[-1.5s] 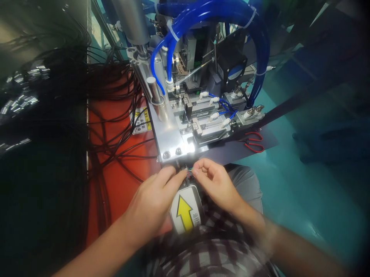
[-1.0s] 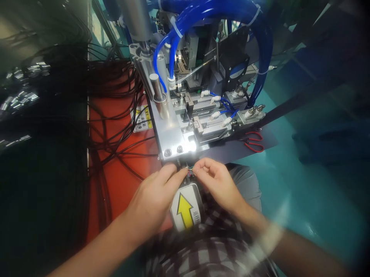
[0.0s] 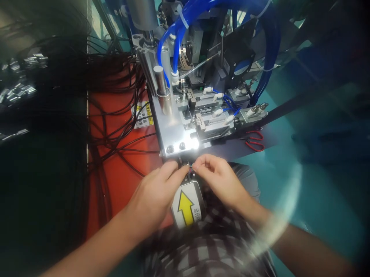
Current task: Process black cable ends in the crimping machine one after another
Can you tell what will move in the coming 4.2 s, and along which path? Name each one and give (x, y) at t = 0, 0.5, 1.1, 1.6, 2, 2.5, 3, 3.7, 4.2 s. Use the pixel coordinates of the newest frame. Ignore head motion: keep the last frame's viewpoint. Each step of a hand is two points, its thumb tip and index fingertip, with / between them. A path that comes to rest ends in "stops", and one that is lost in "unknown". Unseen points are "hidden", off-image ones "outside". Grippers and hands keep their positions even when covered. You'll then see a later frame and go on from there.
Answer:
left hand: (179, 180)/(189, 169) (179, 179)/(189, 168) (178, 180)/(189, 167) (176, 181)/(189, 167) (179, 186)/(188, 167) (177, 183)/(189, 167) (178, 185)/(189, 168) (177, 180)/(188, 167) (172, 185)/(188, 167)
right hand: (192, 165)/(196, 173) (192, 165)/(200, 177) (198, 168)/(197, 171) (196, 169)/(197, 174) (199, 171)/(199, 171) (197, 167)/(197, 171) (196, 165)/(196, 169) (197, 165)/(198, 170) (194, 169)/(195, 174)

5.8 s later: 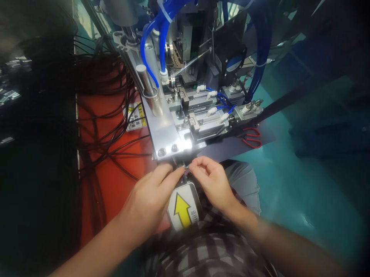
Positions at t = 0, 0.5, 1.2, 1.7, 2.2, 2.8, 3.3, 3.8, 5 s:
left hand: (170, 190)/(184, 169) (171, 180)/(182, 171) (176, 181)/(183, 172) (175, 180)/(182, 172) (174, 180)/(181, 176) (174, 180)/(182, 176) (173, 182)/(183, 172) (169, 184)/(184, 173) (171, 181)/(180, 174)

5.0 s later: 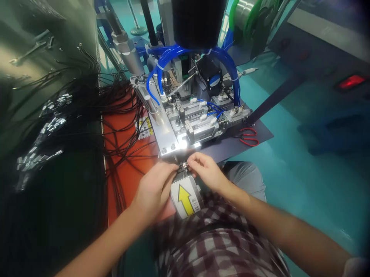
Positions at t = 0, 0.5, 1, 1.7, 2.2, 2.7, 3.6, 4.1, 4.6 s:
black cable: (181, 166) (180, 168) (170, 171) (164, 176) (161, 178) stops
left hand: (174, 175)/(181, 169) (172, 176)/(179, 171) (160, 179)/(168, 174) (149, 184)/(159, 177) (142, 188)/(157, 180) (142, 189)/(157, 179) (143, 188)/(156, 180) stops
right hand: (187, 160)/(190, 167) (186, 161)/(190, 166) (186, 161)/(190, 168) (186, 162)/(191, 168) (186, 161)/(191, 168) (203, 173)/(208, 182) (187, 162)/(192, 169) (194, 162)/(195, 169) (197, 176)/(184, 169)

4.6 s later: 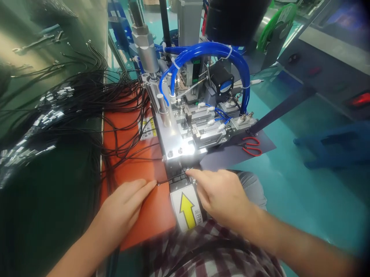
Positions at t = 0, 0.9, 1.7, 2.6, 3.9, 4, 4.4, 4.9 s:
black cable: (162, 183) (162, 181) (161, 183) (154, 165) hidden hidden hidden hidden
black cable: hidden hidden hidden hidden (109, 197) (117, 193) (126, 212) (162, 210)
left hand: (139, 196)/(155, 185) (135, 200)/(152, 183) (138, 196)/(156, 182) (137, 171)/(153, 167) (89, 173)/(90, 157) (89, 175)/(86, 157) (104, 168)/(99, 155) (138, 224)/(156, 204)
right hand: (202, 184)/(187, 174) (191, 169)/(195, 173) (204, 168)/(205, 180) (205, 223)/(213, 229) (190, 262)/(201, 262) (183, 274)/(191, 276) outside (181, 242)/(179, 257)

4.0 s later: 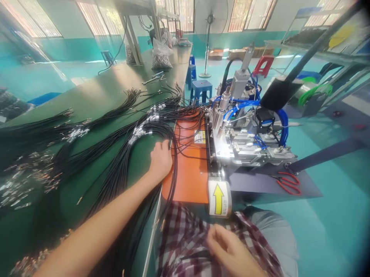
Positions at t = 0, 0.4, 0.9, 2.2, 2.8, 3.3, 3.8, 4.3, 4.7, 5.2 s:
black cable: (175, 168) (176, 182) (204, 185) (215, 175) (212, 176) (213, 176) (213, 174) (212, 175) (210, 183) (213, 181)
left hand: (168, 150)/(169, 141) (175, 150)/(175, 142) (195, 181)/(206, 176) (217, 174)/(218, 176) (216, 175)/(215, 177) (218, 172)/(219, 174) (218, 171)/(217, 169) (217, 173)/(220, 171) (216, 174)/(217, 181) (214, 176)/(214, 179)
right hand: (205, 238)/(209, 247) (169, 222)/(172, 228) (219, 198)/(215, 207) (225, 174)/(219, 165) (222, 176)/(217, 174) (221, 174)/(221, 178) (216, 175)/(219, 176) (216, 174)/(220, 178) (213, 183)/(217, 186) (218, 181)/(222, 185)

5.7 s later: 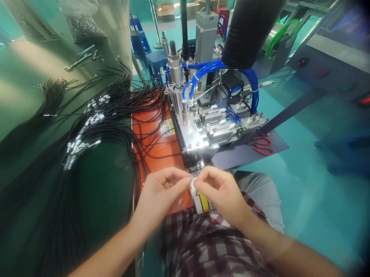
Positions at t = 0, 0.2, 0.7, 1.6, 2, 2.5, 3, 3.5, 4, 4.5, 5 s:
black cable: (193, 179) (189, 180) (188, 179) (189, 178) (189, 178) (190, 179) (194, 192) (192, 189) (190, 182) (191, 179) (189, 179)
left hand: (193, 178)/(191, 183) (190, 175)/(188, 183) (191, 177)/(188, 182) (190, 182)/(186, 186) (190, 179)/(186, 184) (192, 180)/(189, 185) (197, 195)/(194, 198) (194, 193)/(190, 196) (191, 182)/(190, 186) (192, 179)/(188, 185) (191, 179)/(187, 184)
right hand: (194, 184)/(200, 191) (191, 185)/(192, 190) (191, 177)/(193, 180) (196, 174)/(195, 176) (192, 178)/(193, 181) (195, 177)/(196, 182) (197, 189)/(200, 196) (196, 177)/(197, 183) (196, 185)/(196, 191) (196, 178)/(197, 186) (191, 179)/(193, 180)

